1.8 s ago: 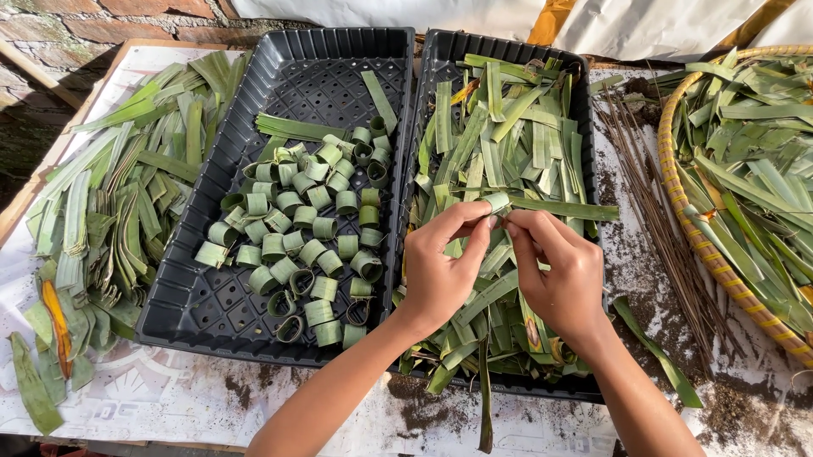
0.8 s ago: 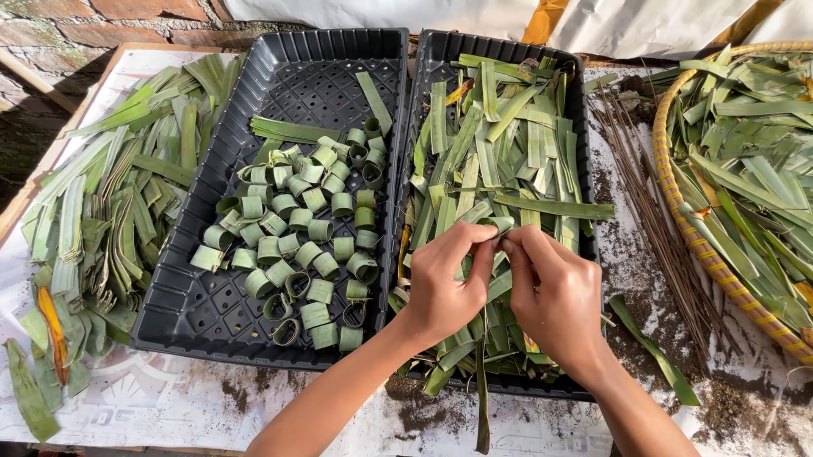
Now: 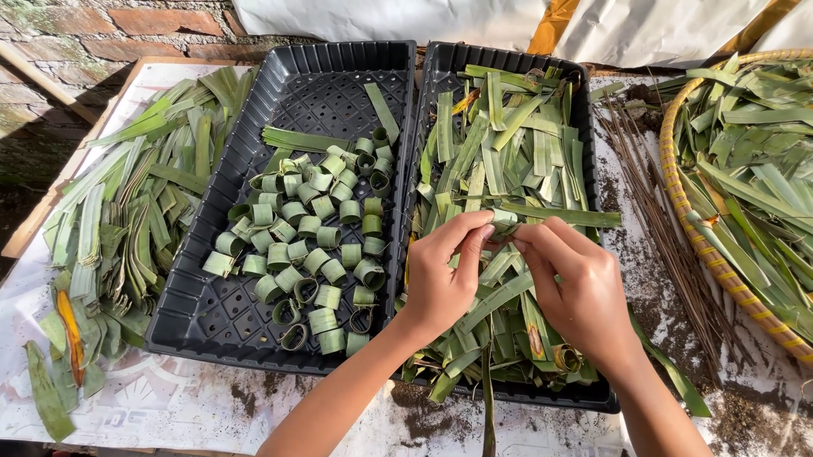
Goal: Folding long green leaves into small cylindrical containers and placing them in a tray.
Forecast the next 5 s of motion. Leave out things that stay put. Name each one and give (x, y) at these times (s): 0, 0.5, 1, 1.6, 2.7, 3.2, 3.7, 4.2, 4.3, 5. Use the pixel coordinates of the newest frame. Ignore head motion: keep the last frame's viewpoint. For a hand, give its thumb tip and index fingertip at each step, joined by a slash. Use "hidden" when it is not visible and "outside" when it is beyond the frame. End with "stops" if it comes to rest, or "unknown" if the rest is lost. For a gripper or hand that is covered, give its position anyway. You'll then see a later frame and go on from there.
green leaf strip rolled into a ring: (503, 222) (500, 234) (494, 245) (494, 236) (496, 240) (483, 221) (485, 220) (503, 224) (509, 230) (483, 258)
thin wooden pin stick: hidden hidden hidden hidden (504, 268) (495, 239) (491, 248) (523, 231) (529, 228) (484, 242)
left hand: (480, 224)/(495, 221) (476, 231)/(490, 239) (482, 239)/(495, 250) (479, 245)/(497, 239) (491, 246)/(497, 250) (478, 228)/(484, 234) (486, 229)/(492, 234) (500, 240)/(509, 238) (500, 242)/(503, 239) (441, 252)/(447, 242)
right hand: (524, 236)/(519, 249) (526, 237)/(520, 249) (515, 247)/(509, 264) (514, 241)/(510, 257) (500, 251)/(521, 269) (516, 245)/(511, 249) (498, 255)/(488, 275) (532, 242)/(535, 225) (523, 241)/(521, 227) (493, 256)/(498, 270)

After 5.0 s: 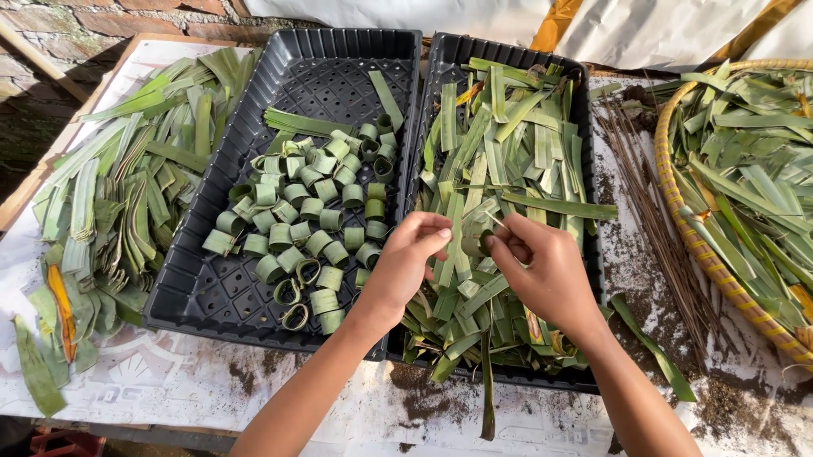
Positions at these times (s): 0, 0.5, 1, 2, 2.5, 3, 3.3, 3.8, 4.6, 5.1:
green leaf strip rolled into a ring: (488, 241) (352, 237) stops
green leaf strip rolled into a ring: hidden hidden hidden (488, 220) (502, 198) (495, 196) (489, 200) (483, 196) (513, 184) (499, 192)
thin wooden pin stick: (495, 220) (340, 216) (476, 290) (512, 292) stops
left hand: (446, 235)/(451, 226) (312, 256)/(321, 239) (385, 252)/(387, 249) (474, 239)/(474, 238) (504, 201)/(510, 203) (492, 200)/(499, 209) (478, 192)/(500, 188) (472, 196)/(492, 173) (491, 191)/(494, 180) (485, 198)/(491, 195)
right hand: (497, 241)/(502, 254) (367, 228)/(375, 243) (488, 297)/(489, 292) (496, 214)/(495, 181) (522, 182)/(504, 177) (516, 179)/(508, 154) (497, 199)/(492, 182) (481, 220)/(480, 193) (514, 190)/(521, 203) (510, 217)/(503, 208)

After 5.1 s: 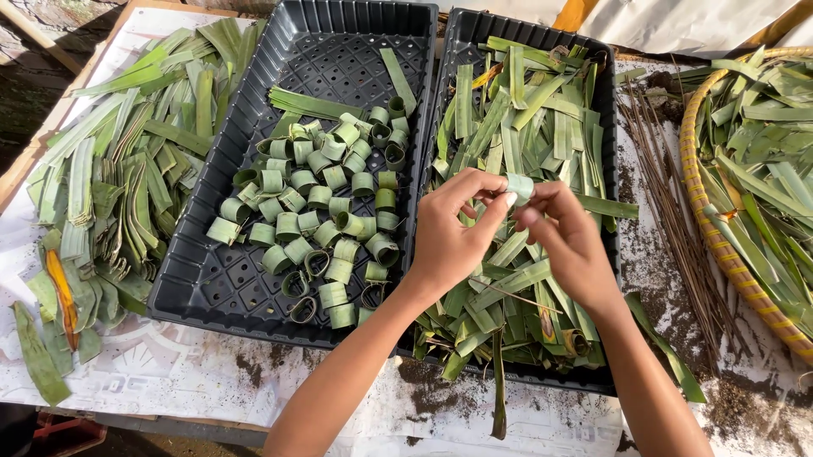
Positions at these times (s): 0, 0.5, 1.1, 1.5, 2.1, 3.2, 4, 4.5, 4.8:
green leaf strip rolled into a ring: (518, 189) (492, 180) (508, 196) (508, 201) (511, 204) (513, 227) stops
thin wooden pin stick: (535, 303) (527, 265) (517, 213) hidden hidden hidden hidden (525, 241) (521, 250)
left hand: (505, 196)/(511, 194) (484, 186)/(486, 184) (499, 203)/(502, 206) (495, 206)/(499, 209) (491, 205)/(505, 207) (502, 219)/(519, 220) (505, 225)/(522, 222) (515, 231)/(518, 226) (517, 233)/(523, 231)
right hand: (528, 215)/(520, 205) (495, 268)/(499, 281) (527, 221)/(510, 225) (523, 228)/(513, 241) (524, 219)/(520, 238) (532, 229)/(526, 241) (538, 230)/(535, 247) (529, 234)/(531, 245) (529, 241)/(545, 255)

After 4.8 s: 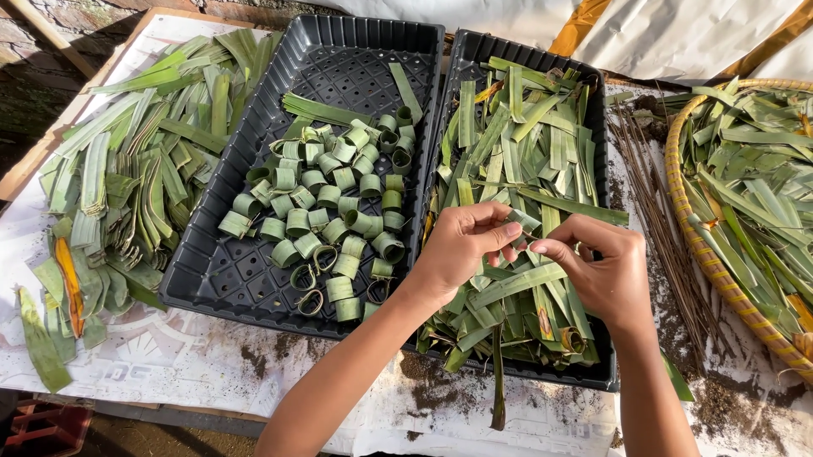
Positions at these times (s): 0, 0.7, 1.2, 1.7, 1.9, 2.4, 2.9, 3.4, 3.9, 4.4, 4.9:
green leaf strip rolled into a ring: (522, 222) (520, 207) (518, 196) (528, 206) (510, 196) (451, 242) (371, 267) hidden hidden hidden hidden
thin wooden pin stick: (523, 246) (531, 234) (536, 226) (560, 209) (569, 206) (490, 275) (498, 278) (505, 282) (512, 285) stops
long flat green leaf strip: (574, 207) (574, 207) (574, 207) (574, 207) (574, 207) (574, 207) (574, 207) (574, 207) (574, 207) (596, 194) (590, 190)
left hand: (520, 230)/(525, 229) (494, 225)/(516, 225) (520, 207)/(523, 204) (526, 224)/(527, 228) (509, 208)/(508, 196) (454, 244)/(447, 240) (363, 262)/(366, 259) (360, 213)/(372, 204) (474, 212)/(474, 208) (505, 199)/(506, 187) (520, 186)/(508, 183)
right hand: (532, 238)/(546, 251) (542, 238)/(553, 219) (529, 242)/(509, 264) (548, 224)/(513, 262) (561, 214)/(533, 235) (487, 271)/(486, 262) (378, 280)/(373, 258) (418, 245)/(416, 234) (522, 213)/(529, 191) (503, 187)/(506, 164) (535, 185)/(537, 187)

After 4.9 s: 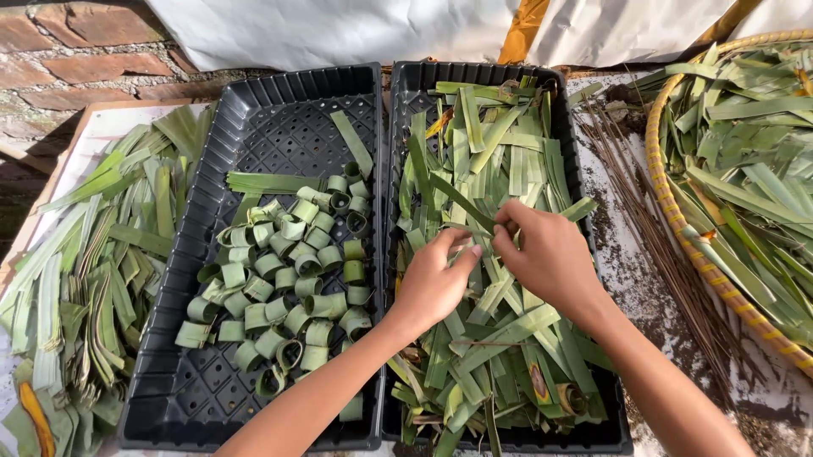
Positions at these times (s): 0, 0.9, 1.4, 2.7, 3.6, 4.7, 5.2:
dark green leaf strip: (465, 206) (476, 229) (539, 240) (516, 272) (486, 265) (524, 250) (465, 237)
left hand: (479, 245)/(470, 233) (450, 271)/(465, 267) (518, 280)/(528, 267) (507, 266)/(517, 274) (473, 245)/(489, 237) (514, 281)/(515, 263) (456, 247)/(459, 241)
right hand: (500, 230)/(503, 231) (490, 276)/(485, 264) (569, 205)/(547, 198) (541, 257)/(531, 222) (483, 304)/(478, 270) (517, 252)/(539, 267) (478, 324)/(481, 310)

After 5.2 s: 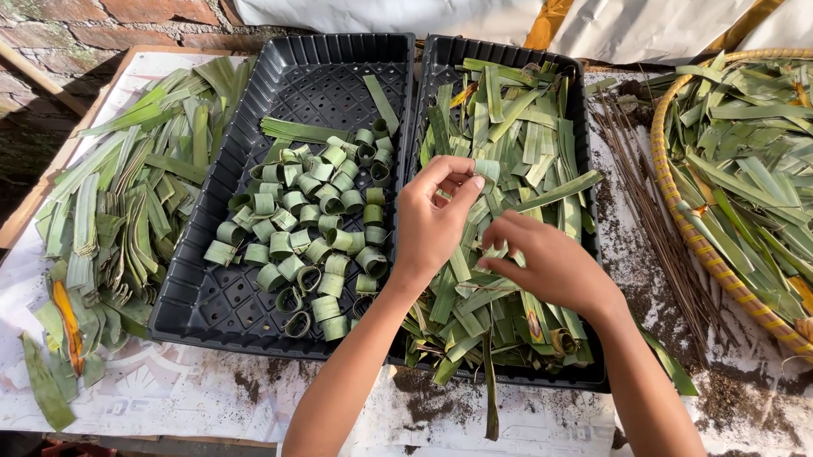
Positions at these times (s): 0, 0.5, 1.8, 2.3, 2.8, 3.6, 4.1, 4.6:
dark green leaf strip: (486, 171) (489, 165) (502, 171) (517, 188) (511, 208) (521, 201) (516, 208) hidden
thin wooden pin stick: hidden hidden hidden hidden hidden hidden (513, 231) (511, 213)
left hand: (478, 180)/(481, 175) (479, 179)/(483, 170) (501, 190)/(503, 193) (497, 193)/(510, 180) (500, 203)/(516, 204) (510, 205)/(518, 208) (504, 216)/(515, 215) (480, 201)/(493, 205)
right hand: (486, 261)/(490, 251) (500, 226)/(483, 227) (525, 192)/(512, 209) (545, 197)/(537, 201) (534, 211)/(530, 228) (531, 209)/(526, 229) (522, 228)/(534, 242) (529, 211)/(529, 218)

